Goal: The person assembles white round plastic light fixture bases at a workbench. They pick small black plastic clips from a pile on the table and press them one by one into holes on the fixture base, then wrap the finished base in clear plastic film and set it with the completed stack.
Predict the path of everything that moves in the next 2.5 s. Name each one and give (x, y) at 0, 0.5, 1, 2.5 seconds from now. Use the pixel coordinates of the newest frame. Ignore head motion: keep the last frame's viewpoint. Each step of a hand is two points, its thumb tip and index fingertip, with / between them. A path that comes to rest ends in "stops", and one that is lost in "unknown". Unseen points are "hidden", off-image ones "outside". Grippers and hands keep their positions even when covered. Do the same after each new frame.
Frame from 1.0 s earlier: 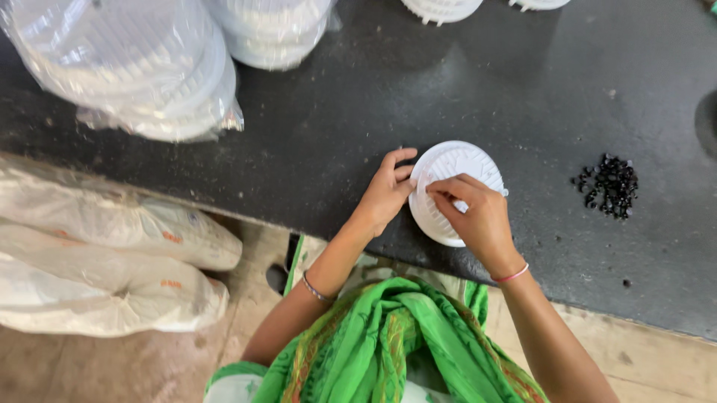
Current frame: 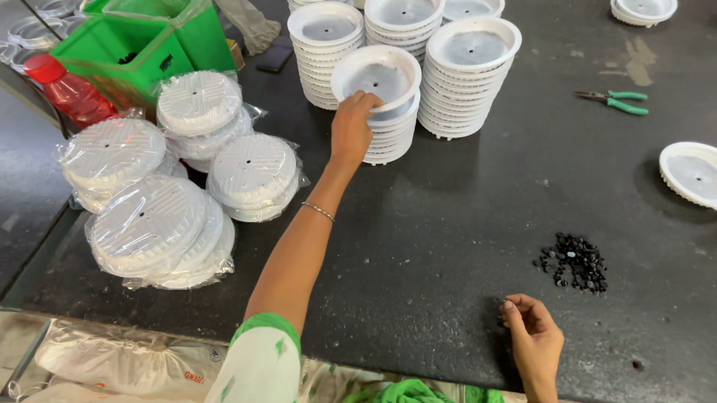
white round base in clear plastic wrap: (253, 168) (253, 168) (254, 166) (401, 281)
left hand: (367, 111)/(384, 97) (373, 124)/(383, 84) (297, 171)/(302, 148) (347, 238)/(346, 239)
right hand: (508, 299)/(508, 292) (514, 286)/(516, 287) (526, 296)/(528, 298) (441, 332)/(458, 278)

